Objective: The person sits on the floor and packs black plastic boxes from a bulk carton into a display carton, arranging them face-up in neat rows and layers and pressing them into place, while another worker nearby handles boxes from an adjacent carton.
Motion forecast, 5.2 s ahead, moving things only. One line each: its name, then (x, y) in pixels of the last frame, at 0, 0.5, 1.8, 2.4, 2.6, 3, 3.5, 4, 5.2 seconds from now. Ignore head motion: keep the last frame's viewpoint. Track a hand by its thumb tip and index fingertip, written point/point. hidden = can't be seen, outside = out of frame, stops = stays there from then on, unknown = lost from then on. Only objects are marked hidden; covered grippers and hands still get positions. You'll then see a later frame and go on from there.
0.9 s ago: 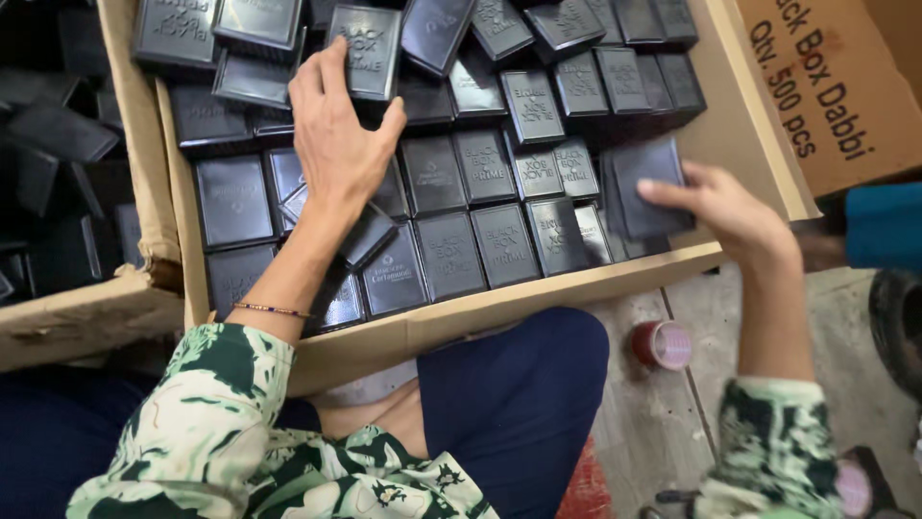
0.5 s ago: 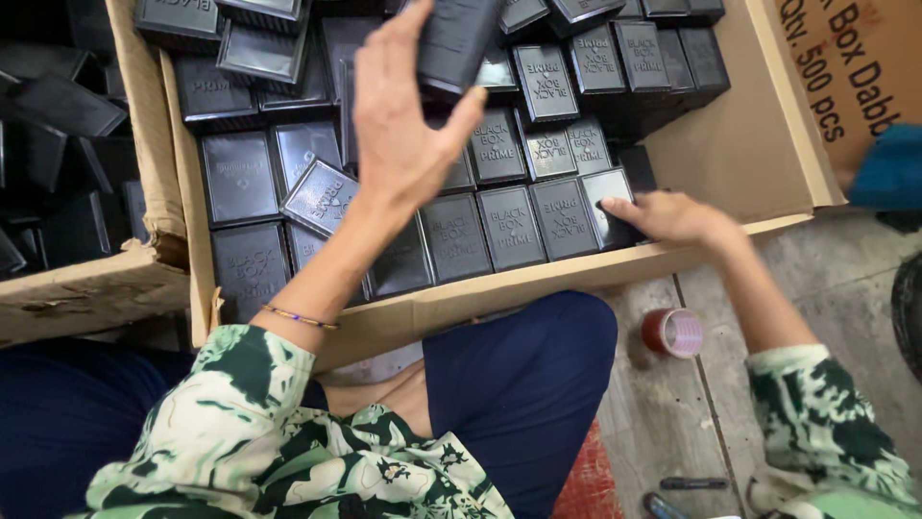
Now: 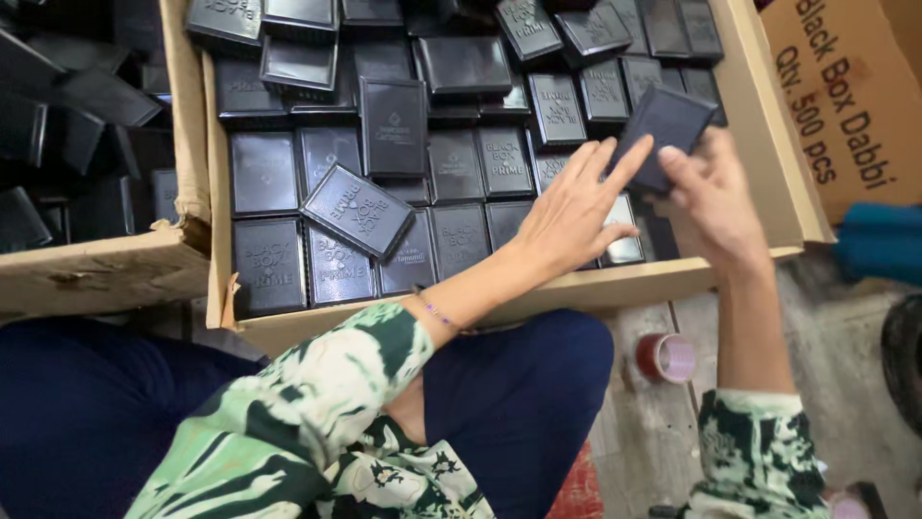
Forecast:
black plastic box: (663, 136) (619, 165) hidden hidden hidden hidden hidden hidden hidden
black plastic box: (357, 211) (367, 212) (472, 176) (535, 169) (721, 175) (654, 176) (606, 196) hidden hidden
black plastic box: hidden hidden (573, 194) (539, 242) (659, 187) (617, 183) hidden hidden hidden
black plastic box: hidden hidden hidden hidden (518, 185) (518, 185) (518, 185) (518, 185) (615, 206)
black plastic box: hidden hidden hidden hidden (583, 164) (583, 164) (583, 164) (583, 164) (593, 123)
left hand: (633, 232)/(640, 138) (379, 202)/(346, 142) (498, 208)/(474, 101) (554, 281)/(599, 154) (446, 223)/(412, 132) (277, 246)/(269, 221) (283, 252)/(287, 237) (334, 228)/(337, 214) (611, 154)/(588, 116)
right hand: (664, 156)/(669, 136) (635, 163)/(637, 183) (552, 160)/(585, 135) (529, 219)/(528, 170) (707, 184)/(706, 155) (648, 185)/(649, 159) (591, 195)/(586, 205) (674, 110)/(673, 111) (653, 178)/(634, 141)

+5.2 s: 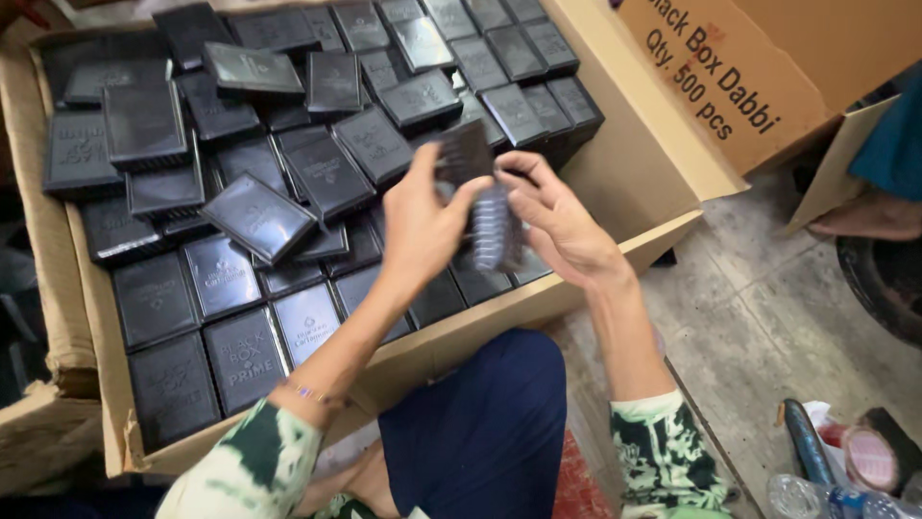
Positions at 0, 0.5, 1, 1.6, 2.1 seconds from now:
black plastic box: (490, 228) (556, 152) (545, 202) (578, 189) (572, 189)
black plastic box: (462, 156) (541, 231) (550, 239) hidden hidden
left hand: (481, 180)/(452, 152) (547, 225)/(521, 189) (569, 174)/(556, 140) (484, 166)/(484, 153) (483, 169)/(484, 157)
right hand: (522, 191)/(504, 161) (589, 156)/(572, 157) (581, 192)/(552, 184) (581, 184)/(584, 192) (580, 189)/(596, 167)

